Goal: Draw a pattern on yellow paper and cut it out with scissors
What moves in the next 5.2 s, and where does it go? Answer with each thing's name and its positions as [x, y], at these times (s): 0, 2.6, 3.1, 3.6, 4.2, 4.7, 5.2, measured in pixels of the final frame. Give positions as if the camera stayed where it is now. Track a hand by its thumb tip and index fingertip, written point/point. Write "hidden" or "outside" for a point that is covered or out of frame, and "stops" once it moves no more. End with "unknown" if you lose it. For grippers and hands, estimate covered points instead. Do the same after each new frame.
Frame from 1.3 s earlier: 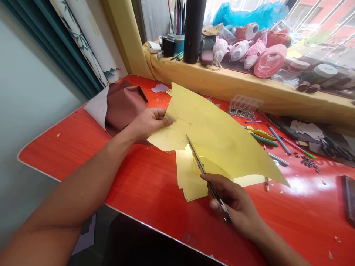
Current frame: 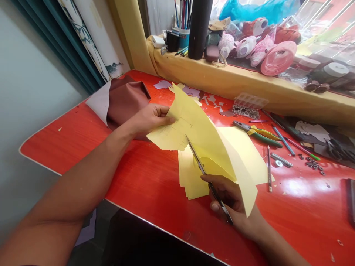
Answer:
yellow paper sheet with drawn pattern: [204, 139] [200, 147] [206, 160] [203, 162] [201, 164] [198, 163] [196, 170]
metal scissors with dark handles: hidden [206, 181] [198, 170] hidden hidden hidden hidden
left hand: [179, 121]/[178, 119] [179, 125]/[178, 124] [179, 128]/[177, 126] [176, 127]/[172, 122] [173, 125]/[171, 121] [178, 130]/[178, 125] [177, 120]/[173, 116]

